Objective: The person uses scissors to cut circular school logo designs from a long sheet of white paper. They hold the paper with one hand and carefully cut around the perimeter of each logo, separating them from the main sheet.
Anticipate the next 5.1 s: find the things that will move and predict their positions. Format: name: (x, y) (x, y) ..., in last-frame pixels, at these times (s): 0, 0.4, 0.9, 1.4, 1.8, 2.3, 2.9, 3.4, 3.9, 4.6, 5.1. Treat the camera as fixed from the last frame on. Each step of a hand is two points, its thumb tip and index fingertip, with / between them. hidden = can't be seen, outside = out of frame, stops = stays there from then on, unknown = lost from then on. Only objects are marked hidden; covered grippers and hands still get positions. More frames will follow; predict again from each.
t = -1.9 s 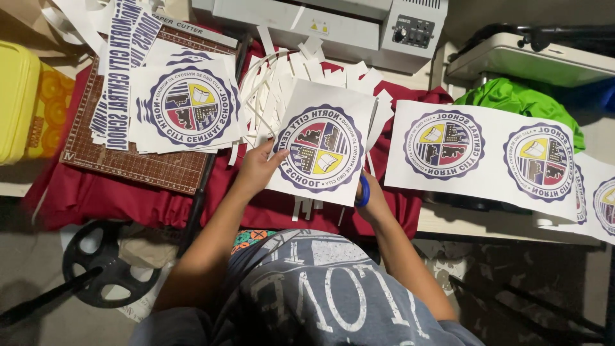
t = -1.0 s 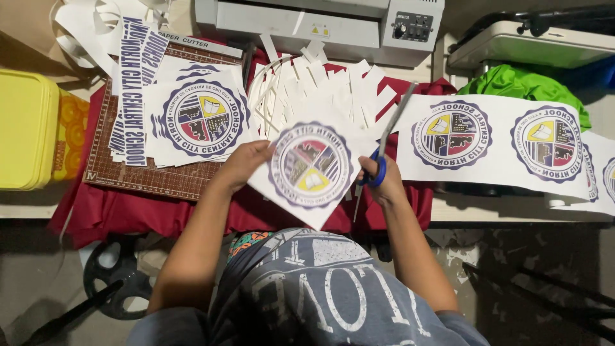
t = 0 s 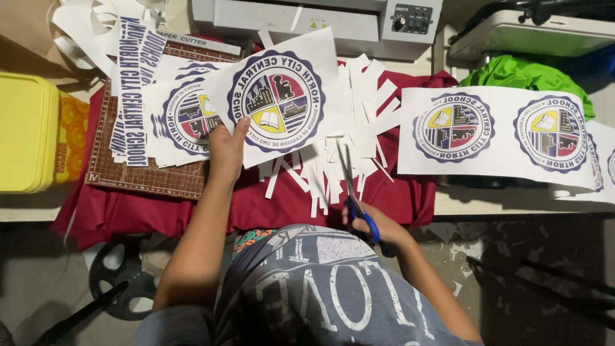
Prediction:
blue-handled scissors: (353, 195) (354, 180) (351, 178) (355, 169) (361, 160) (369, 160) (367, 157) (360, 108) (416, 109) (359, 175) (356, 168)
square paper with school logo: (277, 101) (290, 104) (294, 101) (305, 110) (310, 119) (317, 130) (317, 130) (307, 161) (334, 90) (292, 81) (297, 84)
left hand: (246, 119)/(250, 118) (256, 120)/(260, 123) (257, 116)/(259, 116) (268, 119)/(270, 117) (274, 125)/(277, 120) (281, 130)/(285, 127) (282, 128)/(286, 125) (295, 138)/(290, 131) (270, 118)/(282, 122) (263, 104)/(267, 102) (264, 105)/(268, 104)
right hand: (352, 222)/(345, 212) (358, 205)/(342, 196) (350, 197)/(347, 201) (348, 184)/(346, 190) (356, 175)/(349, 181) (366, 167)/(353, 186) (360, 159)/(351, 171) (345, 134)/(354, 123) (381, 111)/(377, 108) (358, 201)/(348, 193) (351, 184)/(347, 189)

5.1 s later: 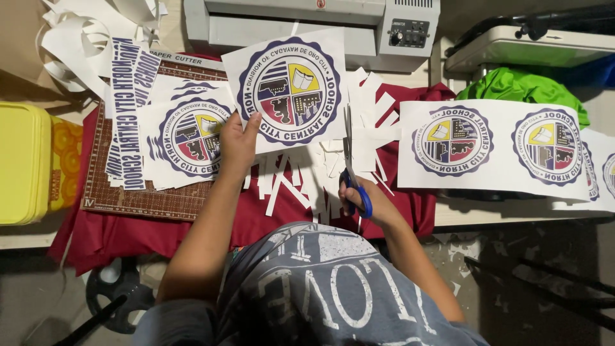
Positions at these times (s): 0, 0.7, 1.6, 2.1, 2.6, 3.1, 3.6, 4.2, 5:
blue-handled scissors: (351, 174) (355, 169) (360, 178) (363, 172) (362, 163) (304, 127) (252, 112) (402, 148) (447, 205)
square paper with school logo: (289, 92) (301, 110) (311, 119) (316, 130) (315, 140) (252, 143) (203, 135) (204, 134) (192, 137)
long white paper sheet of logos: (525, 146) (525, 146) (525, 146) (525, 146) (525, 146) (525, 146) (525, 146) (525, 146) (569, 128)
left hand: (257, 114)/(261, 112) (268, 127)/(272, 128) (276, 135)/(280, 131) (280, 142)/(286, 140) (278, 148)/(281, 143) (220, 165)/(217, 157) (186, 151)/(162, 134) (230, 148)/(212, 129) (419, 148)/(413, 150)
right hand: (345, 190)/(342, 195) (344, 183)/(345, 191) (345, 178)/(346, 187) (344, 175)/(343, 181) (345, 169)/(340, 172) (288, 149)/(293, 145) (242, 132)/(250, 129) (382, 160)/(389, 162) (427, 206)/(432, 208)

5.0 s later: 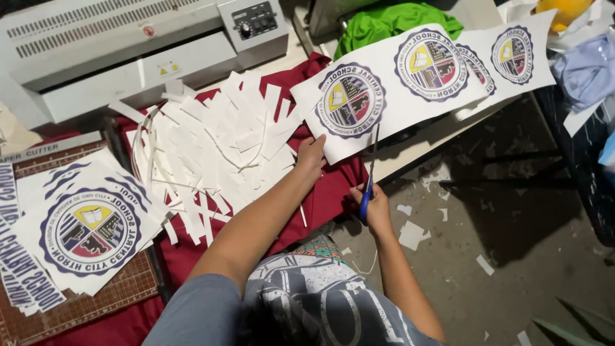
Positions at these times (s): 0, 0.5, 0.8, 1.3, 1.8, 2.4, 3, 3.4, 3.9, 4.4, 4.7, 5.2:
blue-handled scissors: (370, 180) (358, 178) (317, 182) (311, 236) (290, 222) (286, 211) (287, 203) (285, 196) (282, 187) (281, 181) (280, 181) (264, 135)
square paper with school logo: hidden hidden hidden hidden hidden hidden hidden hidden (221, 168) (224, 170) (225, 172) (244, 211)
long white paper sheet of logos: (432, 69) (381, 105) (326, 132) (297, 151) (301, 153) (308, 152) (319, 152) (318, 148) (351, 131) stops
left hand: (324, 135)/(322, 136) (208, 154)/(206, 148) (179, 196)/(177, 190) (182, 201)/(184, 194) (183, 202)/(186, 196) (185, 202)/(187, 193) (186, 202)/(189, 193) (183, 204)/(184, 194) (183, 207)/(186, 198) (184, 208)/(188, 200) (184, 208)/(188, 200) (195, 205)/(200, 198)
right hand: (353, 190)/(358, 189) (339, 189)/(345, 188) (305, 200)/(309, 198) (315, 254)/(310, 256) (291, 231)/(292, 243) (283, 215)/(283, 230) (282, 202)/(281, 219) (283, 193)/(282, 211) (278, 186)/(278, 200) (272, 178)/(269, 193) (273, 179)/(278, 194) (254, 161)/(260, 149)

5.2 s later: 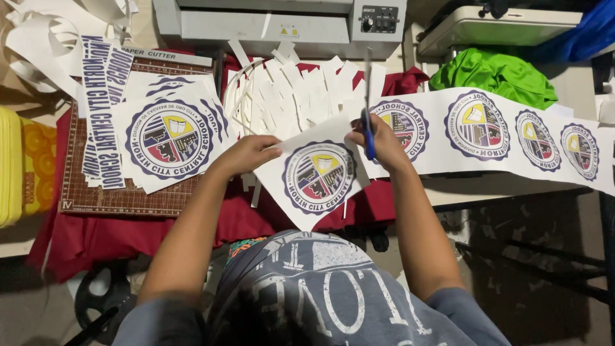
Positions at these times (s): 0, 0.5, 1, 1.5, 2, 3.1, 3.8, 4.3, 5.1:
blue-handled scissors: (368, 115) (398, 130) (376, 157) (341, 189) (342, 186) (353, 178) (358, 168) (361, 163) (376, 134)
square paper with school logo: (318, 175) (323, 122) (301, 103) (292, 97) (294, 99) (306, 122) (311, 128) (315, 133) (299, 155)
left hand: (279, 153)/(282, 149) (267, 155)/(283, 160) (280, 136)/(281, 137) (264, 134)/(266, 138) (267, 135)/(271, 134) (279, 148)/(282, 155) (282, 152)/(284, 159) (283, 155)/(285, 161) (264, 159)/(262, 164)
right hand: (350, 134)/(356, 127) (368, 134)/(367, 130) (352, 169)/(356, 169) (338, 210)/(328, 201) (334, 200)/(335, 206) (337, 184)/(336, 192) (340, 172)/(336, 173) (346, 160)/(337, 156) (359, 148)/(360, 148)

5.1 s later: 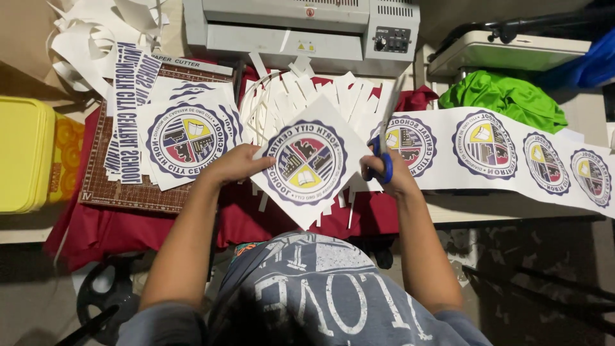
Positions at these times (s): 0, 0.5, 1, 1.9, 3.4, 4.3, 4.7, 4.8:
blue-handled scissors: (382, 144) (379, 150) (345, 198) (345, 188) (352, 176) (358, 138) (358, 109) (340, 95)
square paper with school logo: (307, 161) (303, 133) (283, 110) (293, 120) (302, 132) (306, 129) (317, 168) (321, 169)
left hand: (273, 163)/(271, 169) (265, 143)/(270, 140) (245, 124)/(243, 137) (253, 130)/(246, 148) (266, 135)/(270, 135) (268, 124)/(271, 126) (302, 142)/(300, 138) (309, 144)/(303, 140)
right hand: (365, 157)/(366, 157) (355, 160)/(353, 158) (347, 220)/(333, 211) (337, 202)/(337, 209) (336, 175)/(336, 176) (349, 149)/(346, 154) (341, 126)/(347, 113) (337, 120)/(343, 114)

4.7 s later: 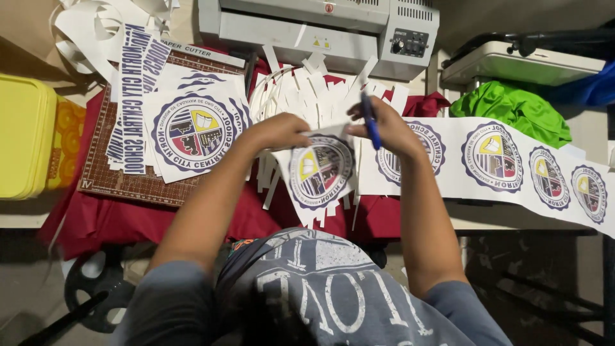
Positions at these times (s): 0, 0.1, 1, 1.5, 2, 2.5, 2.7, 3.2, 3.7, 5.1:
blue-handled scissors: (368, 113) (351, 98) (426, 140) (352, 192) (349, 181) (347, 183) (349, 178) (350, 179) (353, 184) (285, 126)
square paper with school logo: (321, 170) (325, 171) (351, 140) (302, 98) (299, 102) (299, 102) (305, 111) (310, 121) (315, 128) (219, 128)
left hand: (308, 142)/(305, 138) (314, 145)/(308, 140) (322, 148)/(327, 152) (270, 105)/(272, 106) (264, 107)/(265, 111) (266, 109)/(265, 116) (270, 115)/(272, 115) (276, 124)/(278, 126) (280, 130)/(284, 130) (187, 141)/(182, 132)
right hand: (349, 130)/(356, 117) (346, 123)/(352, 118) (394, 145)/(399, 146) (355, 205)/(342, 203) (348, 199)/(335, 197) (337, 194)/(339, 203) (341, 189)/(339, 199) (340, 183)/(338, 193) (342, 182)/(342, 192) (272, 143)/(277, 139)

